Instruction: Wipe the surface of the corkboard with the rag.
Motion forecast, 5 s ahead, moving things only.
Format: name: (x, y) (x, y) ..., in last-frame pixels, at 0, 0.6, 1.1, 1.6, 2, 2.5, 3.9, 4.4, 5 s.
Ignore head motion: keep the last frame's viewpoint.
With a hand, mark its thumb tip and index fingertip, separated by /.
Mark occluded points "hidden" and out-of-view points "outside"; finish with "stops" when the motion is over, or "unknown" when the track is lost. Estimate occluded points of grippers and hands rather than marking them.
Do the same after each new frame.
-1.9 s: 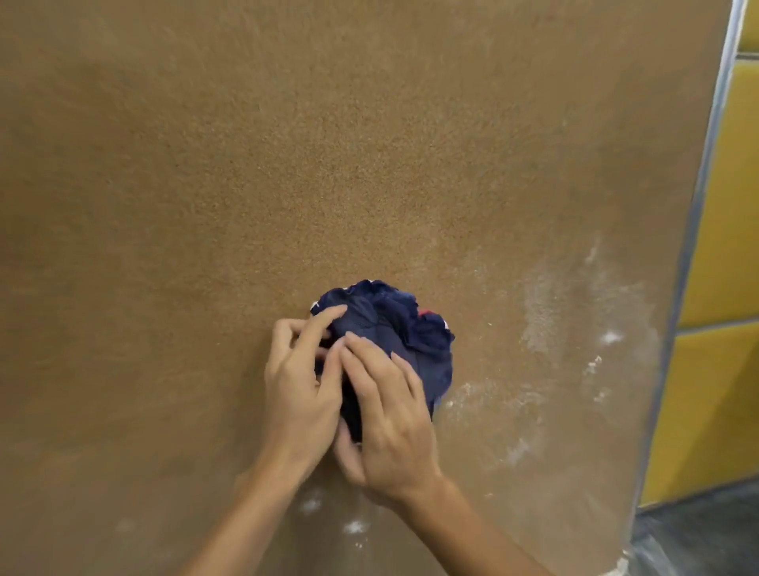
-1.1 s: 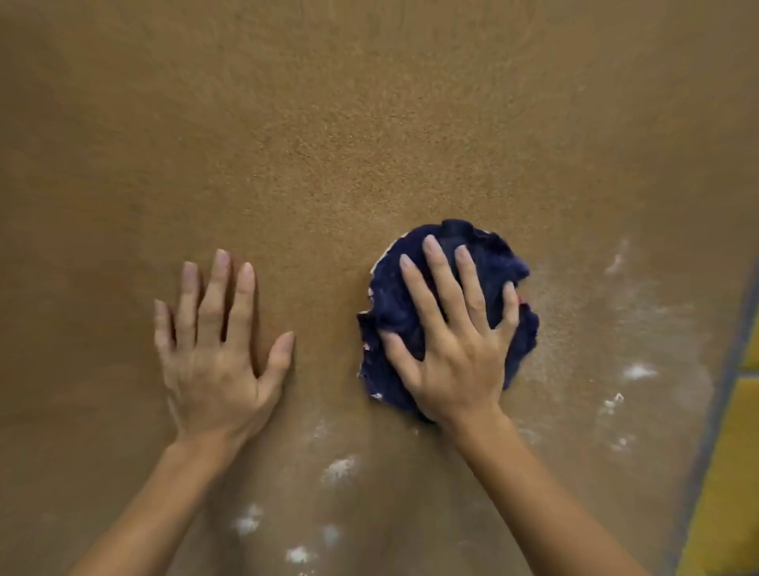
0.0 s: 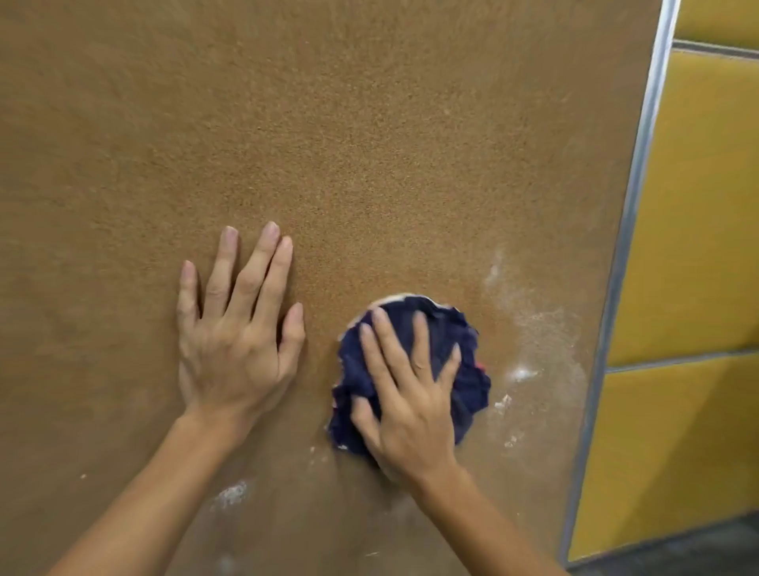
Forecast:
navy blue rag: (409, 374) (507, 331) (553, 366) (536, 369) (513, 398) (468, 459) (581, 330) (551, 450) (430, 501)
left hand: (287, 300)/(272, 239) (386, 293)/(387, 238) (408, 304)/(406, 246) (407, 307)/(403, 245) (406, 307)/(406, 248) (352, 401)/(360, 354) (475, 358)/(472, 306) (458, 387)/(456, 335) (317, 449)/(296, 405)
right hand: (354, 386)/(363, 321) (469, 325)/(496, 271) (528, 354)/(568, 311) (496, 360)/(524, 311) (479, 384)/(519, 335) (431, 461)/(450, 409) (591, 312)/(605, 266) (532, 442)/(568, 394) (391, 509)/(394, 463)

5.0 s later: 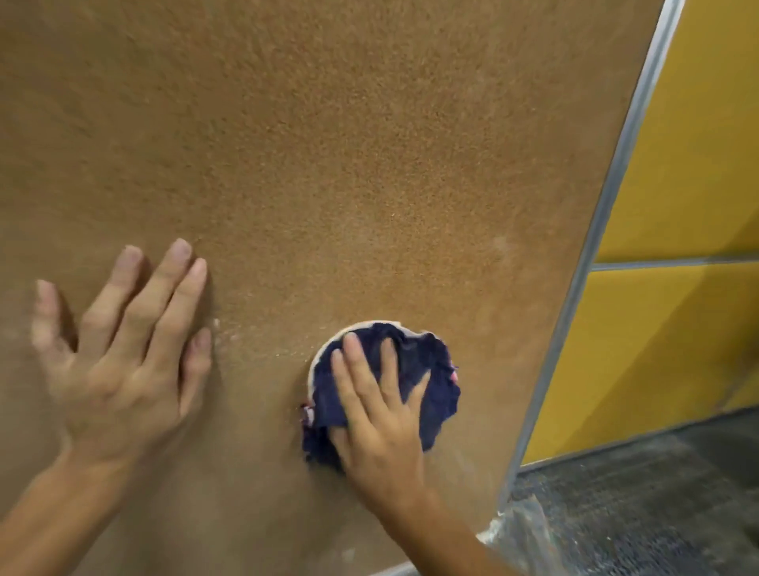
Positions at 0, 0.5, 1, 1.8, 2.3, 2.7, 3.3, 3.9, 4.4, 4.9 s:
navy blue rag: (379, 392) (301, 380) (247, 339) (185, 365) (151, 367) (9, 394) outside outside outside outside
left hand: (240, 332)/(212, 277) (190, 318)/(185, 261) (54, 359)/(6, 294) outside outside outside outside outside outside outside
right hand: (334, 403)/(337, 347) (244, 397)/(223, 349) (197, 350)/(187, 290) (136, 375)/(109, 318) (92, 379)/(58, 309) outside outside outside outside outside

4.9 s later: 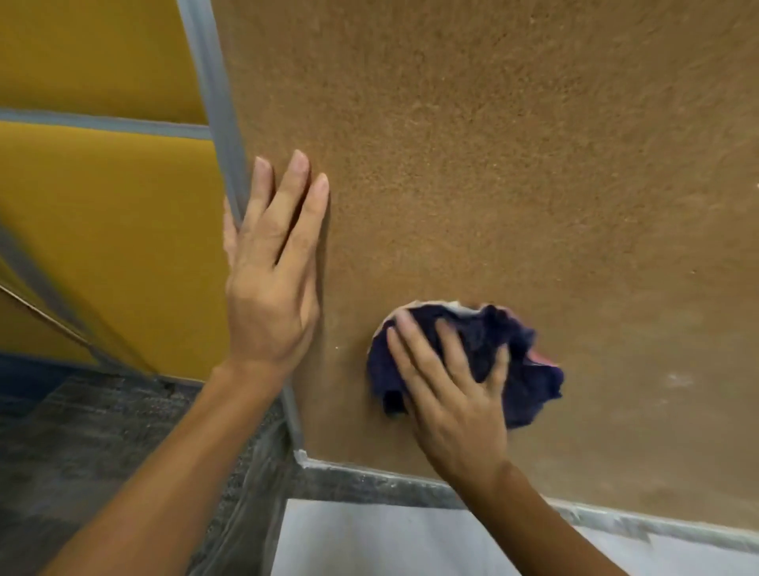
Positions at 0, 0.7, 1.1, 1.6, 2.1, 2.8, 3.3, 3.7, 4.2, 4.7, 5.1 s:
navy blue rag: (460, 365) (410, 331) (386, 346) (369, 399) (399, 466) (530, 514) (508, 477) (511, 423) (521, 390) (584, 359) (647, 350)
left hand: (299, 231)/(308, 183) (283, 249)/(234, 184) (282, 235)/(242, 179) (302, 266)/(253, 204) (316, 336)/(306, 291) (514, 480)/(544, 497) (511, 472)/(484, 447) (529, 428)/(500, 389) (573, 411)/(527, 355) (617, 370)/(615, 321) (673, 369)/(692, 315)
right hand: (417, 365)/(403, 314) (359, 336)/(347, 288) (345, 350)/(319, 308) (347, 413)/(305, 385) (403, 472)/(389, 433) (531, 513)/(579, 441) (523, 486)/(528, 506) (542, 419)/(531, 420) (737, 373)/(708, 338) outside outside

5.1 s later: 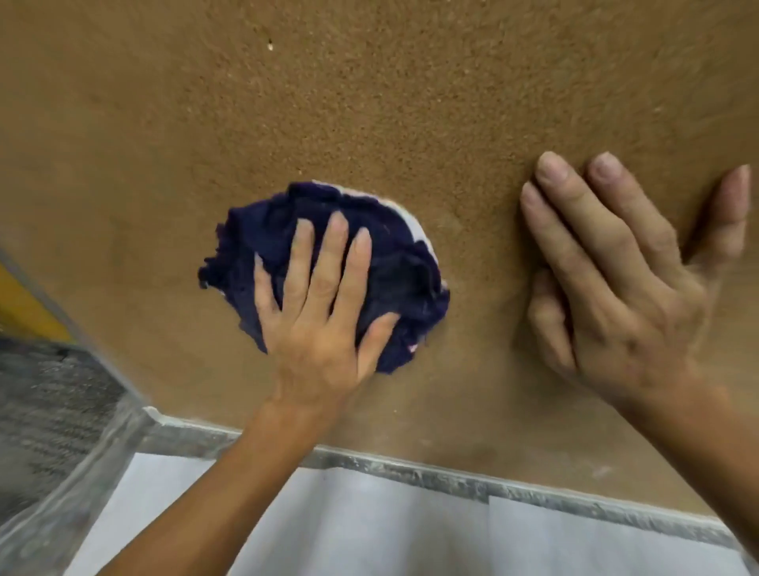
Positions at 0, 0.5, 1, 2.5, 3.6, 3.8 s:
navy blue rag: (326, 276) (315, 293) (409, 314) (627, 410) outside outside
left hand: (386, 301)/(356, 232) (378, 315)/(359, 251) (456, 334)/(466, 282) (636, 425)/(724, 423) outside outside
right hand: (552, 262)/(547, 180) (549, 265)/(542, 179) outside outside outside outside

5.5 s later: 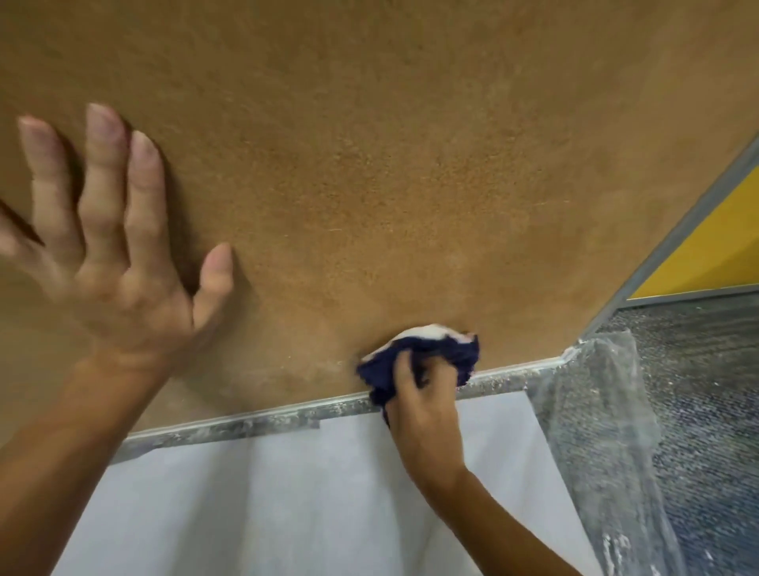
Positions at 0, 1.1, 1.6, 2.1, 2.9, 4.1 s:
navy blue rag: (417, 366) (340, 393) (375, 382) (238, 396) (297, 397) (135, 419)
left hand: (222, 243)/(128, 135) (227, 236)/(156, 142) (222, 233)/(158, 147) (229, 250)/(173, 158) outside outside
right hand: (404, 388)/(410, 341) (341, 418)/(317, 379) (375, 381)/(329, 367) (239, 402)/(195, 380) (305, 403)/(260, 364) (132, 429)/(82, 398)

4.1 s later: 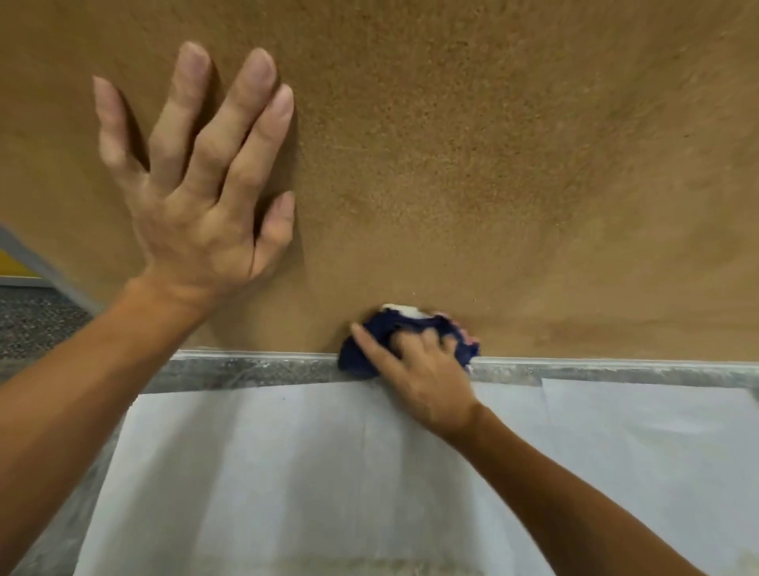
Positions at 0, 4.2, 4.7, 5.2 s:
navy blue rag: (406, 343) hidden (211, 390) (201, 398)

